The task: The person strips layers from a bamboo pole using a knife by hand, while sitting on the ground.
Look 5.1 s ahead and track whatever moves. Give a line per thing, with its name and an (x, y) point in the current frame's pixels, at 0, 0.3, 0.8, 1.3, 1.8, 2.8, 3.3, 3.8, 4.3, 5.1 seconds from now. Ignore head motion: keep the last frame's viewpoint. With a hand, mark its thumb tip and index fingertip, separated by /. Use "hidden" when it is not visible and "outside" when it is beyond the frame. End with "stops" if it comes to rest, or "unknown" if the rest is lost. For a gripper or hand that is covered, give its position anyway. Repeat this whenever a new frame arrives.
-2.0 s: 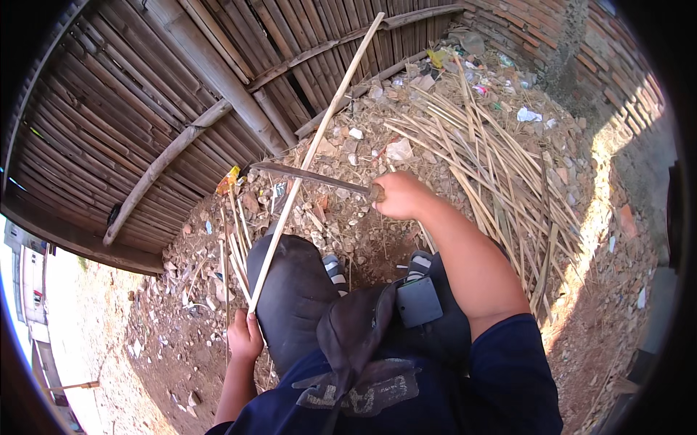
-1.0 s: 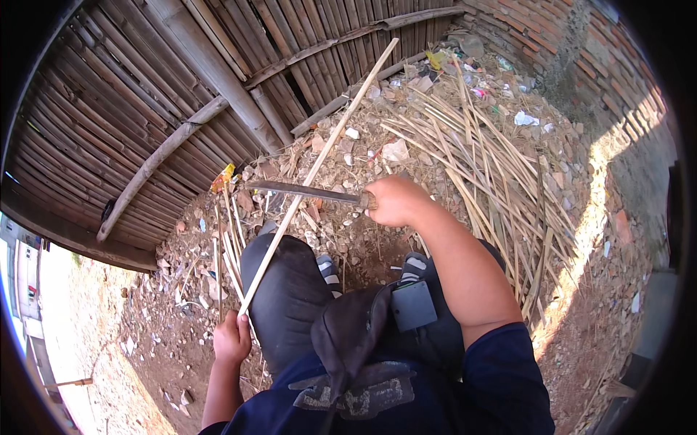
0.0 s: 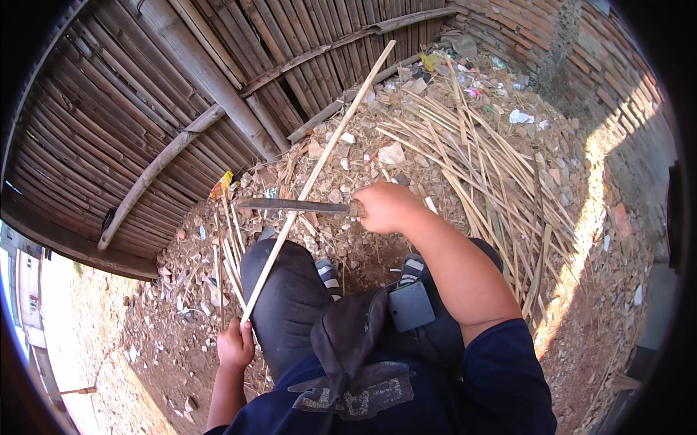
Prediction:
long thin bamboo strip: (311, 179) (315, 175) (312, 166) (305, 169) (310, 166) (310, 156) (302, 167) (311, 176) (351, 201) (343, 185)
machete knife with wooden handle: (302, 206) (325, 159) (296, 208) (294, 202) (297, 203) (292, 203) (307, 200) (314, 187) (343, 160) (349, 157)
left hand: (247, 322)/(243, 333) (249, 320)/(245, 329) (250, 319)/(246, 328) (249, 320)/(246, 327) (249, 316)/(244, 326) (247, 314)/(246, 324) (248, 320)/(243, 330) (245, 319)/(241, 328) (261, 329)/(251, 337) (260, 325)/(252, 333)
right hand: (370, 219)/(364, 206) (375, 193)/(376, 176) (365, 218)/(358, 204) (361, 219)/(356, 208) (363, 217)/(360, 209) (358, 222)/(354, 211) (377, 214)/(371, 203) (377, 209)/(371, 198) (398, 194)/(396, 177) (402, 193)/(402, 173)

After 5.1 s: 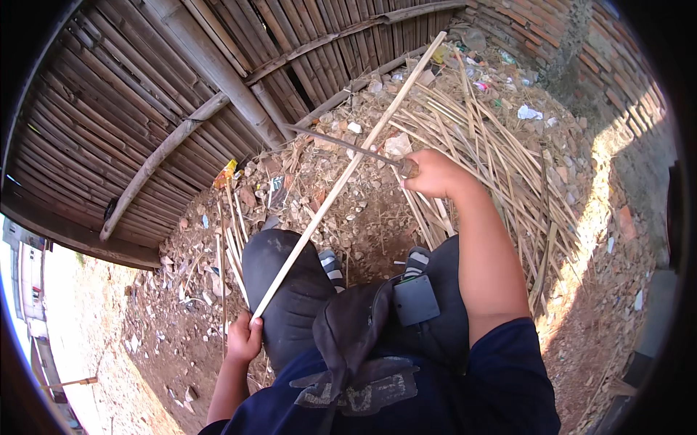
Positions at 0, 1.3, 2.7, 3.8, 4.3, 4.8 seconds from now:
machete knife with wooden handle: (351, 147) (327, 161) (355, 125) (338, 129) (337, 132) (326, 148)
right hand: (405, 184)/(405, 164) (389, 194)/(388, 176) (398, 175)/(400, 160) (391, 175)/(391, 157) (386, 179)/(386, 164) (382, 185)/(375, 166)

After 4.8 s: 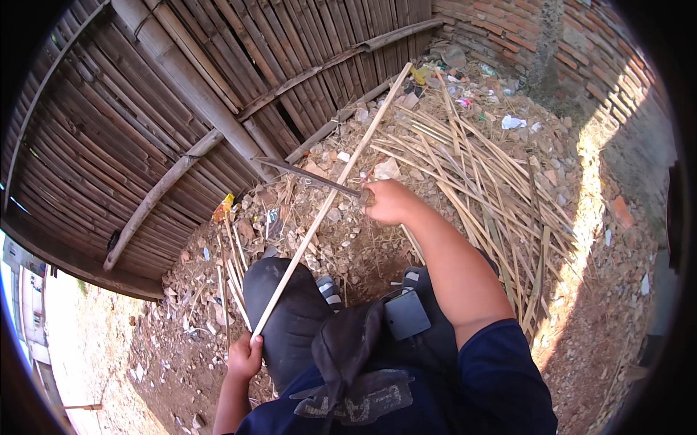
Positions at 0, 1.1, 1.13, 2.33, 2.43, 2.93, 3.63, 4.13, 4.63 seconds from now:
long thin bamboo strip: (331, 198) (334, 200) (333, 200) (329, 198) (326, 193) (325, 192) (323, 185) stops
machete knife with wooden handle: (316, 178) (330, 159) (330, 159) (312, 180) (303, 186) (309, 176) (297, 189) (297, 197) (296, 207)
right hand: (370, 210)/(363, 192) (374, 201)/(375, 187) (374, 202)/(374, 188) (366, 211)/(363, 197) (363, 214)/(360, 200) (368, 209)/(364, 191) (353, 216)/(358, 201) (357, 217)/(362, 206) (356, 223)/(359, 212)

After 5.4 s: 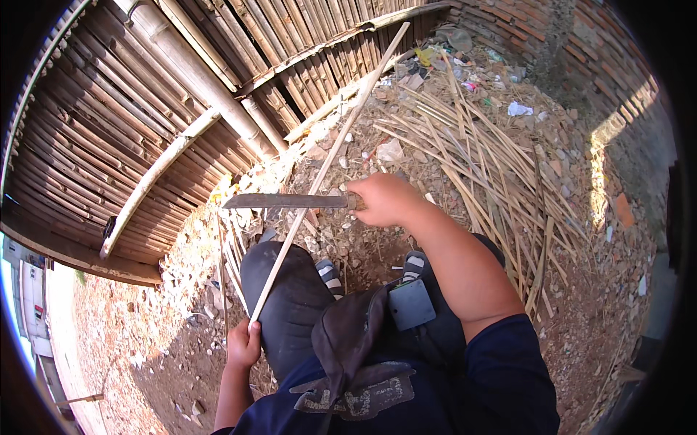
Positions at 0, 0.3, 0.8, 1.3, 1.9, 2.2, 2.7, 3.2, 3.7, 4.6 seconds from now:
long thin bamboo strip: (322, 171) (319, 169) (319, 174) (324, 177) (321, 174) (321, 174) (321, 175) (317, 170) (314, 164) (308, 164)
machete knife with wooden handle: (292, 201) (301, 176) (311, 168) (308, 171) (312, 161) (310, 169) (315, 168) (297, 204) (295, 198) (304, 178)
right hand: (360, 212)/(358, 197) (363, 204)/(365, 191) (365, 199)/(366, 183) (367, 200)/(366, 193) (372, 193)/(369, 183) (370, 200)/(367, 191) (376, 200)/(373, 192) (368, 212)/(362, 203) (364, 209)/(360, 201) (367, 206)/(365, 197)

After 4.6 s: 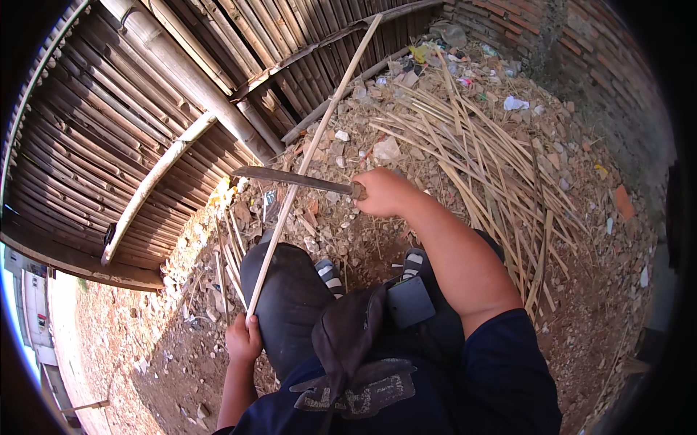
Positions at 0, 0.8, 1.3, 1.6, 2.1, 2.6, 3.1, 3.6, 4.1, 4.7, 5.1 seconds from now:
long thin bamboo strip: (304, 165) (304, 156) (303, 156) (300, 157) (284, 167) (325, 180) (329, 188) (317, 185) (324, 192) (329, 193) (336, 190)
machete knife with wooden handle: (300, 179) (295, 179) (293, 177) (290, 178) (287, 191) (292, 215) (330, 138) (347, 123) (331, 145) (315, 176) (313, 195)
left hand: (253, 316)/(248, 328) (254, 314)/(247, 328) (251, 314)/(248, 327) (251, 314)/(248, 325) (249, 316)/(245, 325) (256, 325)/(248, 337) (252, 327)/(245, 338) (241, 332)/(234, 340) (247, 344)/(240, 349) (245, 338)/(244, 342) (252, 332)/(252, 338)
right hand: (363, 205)/(361, 196) (355, 207)/(356, 196) (355, 207)/(355, 199) (354, 205)/(354, 199) (355, 207)/(343, 189) (357, 216)/(354, 202) (373, 190)/(374, 182) (380, 179)/(380, 168) (383, 185)/(384, 163) (379, 201)/(378, 179) (374, 212)/(373, 191)

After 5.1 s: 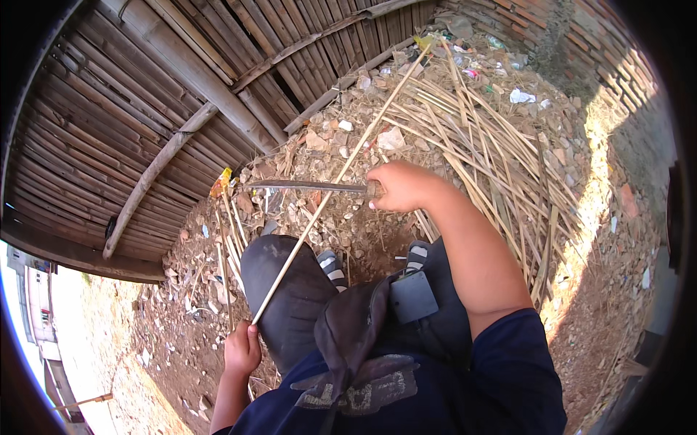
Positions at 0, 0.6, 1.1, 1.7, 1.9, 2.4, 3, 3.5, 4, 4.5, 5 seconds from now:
long thin bamboo strip: (338, 181) (338, 206) (324, 226) (326, 219) (328, 225) (325, 219) (333, 215) (335, 185) (327, 189) (339, 190) (337, 186)
machete knife with wooden handle: (314, 186) (367, 126) (347, 162) (382, 107) (351, 160) (372, 134) (386, 123) (365, 152) (312, 174) (318, 177) (309, 186)
right hand: (376, 203)/(375, 182) (401, 173)/(404, 157) (400, 184)/(399, 172) (413, 163)/(415, 158) (409, 181)/(408, 173) (414, 176)/(412, 168) (419, 163)/(417, 156) (398, 179)/(395, 169) (379, 195)/(373, 179) (384, 195)/(384, 183) (379, 197)/(380, 187)

